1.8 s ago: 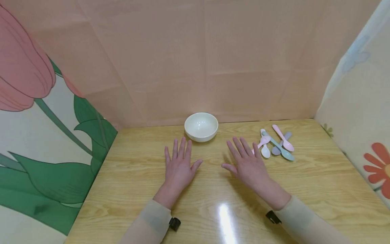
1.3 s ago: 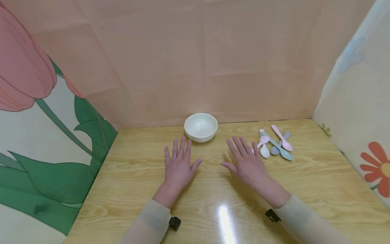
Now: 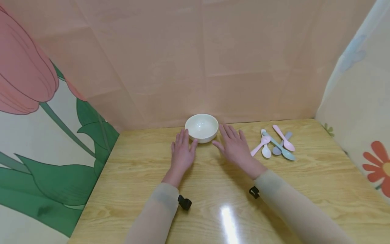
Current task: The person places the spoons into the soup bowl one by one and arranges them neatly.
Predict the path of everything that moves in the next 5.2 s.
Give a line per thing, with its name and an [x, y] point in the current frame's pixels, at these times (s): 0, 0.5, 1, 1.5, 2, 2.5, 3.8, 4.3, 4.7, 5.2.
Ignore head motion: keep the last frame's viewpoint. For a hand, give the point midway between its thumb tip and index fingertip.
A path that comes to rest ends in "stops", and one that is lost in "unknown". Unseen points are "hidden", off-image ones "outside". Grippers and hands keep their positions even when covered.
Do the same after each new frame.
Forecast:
white soup bowl: [202, 128] [202, 128] [202, 128] [202, 129] [202, 129] [204, 133] [212, 143] [214, 146] [216, 148] [216, 150]
right hand: [224, 134] [223, 128] [222, 125] unknown

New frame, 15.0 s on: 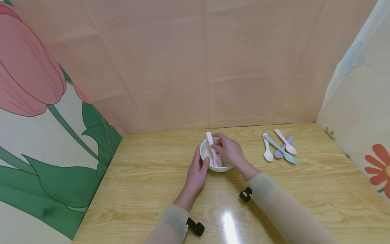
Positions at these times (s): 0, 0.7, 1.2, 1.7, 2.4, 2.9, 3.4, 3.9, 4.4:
right hand: [219, 141] [219, 141] [219, 141] [221, 139] [234, 136] [248, 137] [259, 137] [271, 135] [281, 134]

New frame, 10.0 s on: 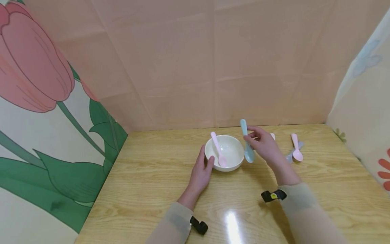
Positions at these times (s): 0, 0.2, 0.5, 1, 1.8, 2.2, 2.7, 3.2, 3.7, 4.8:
teal plastic spoon: hidden [243, 140] [235, 141] [228, 143] [221, 146] stops

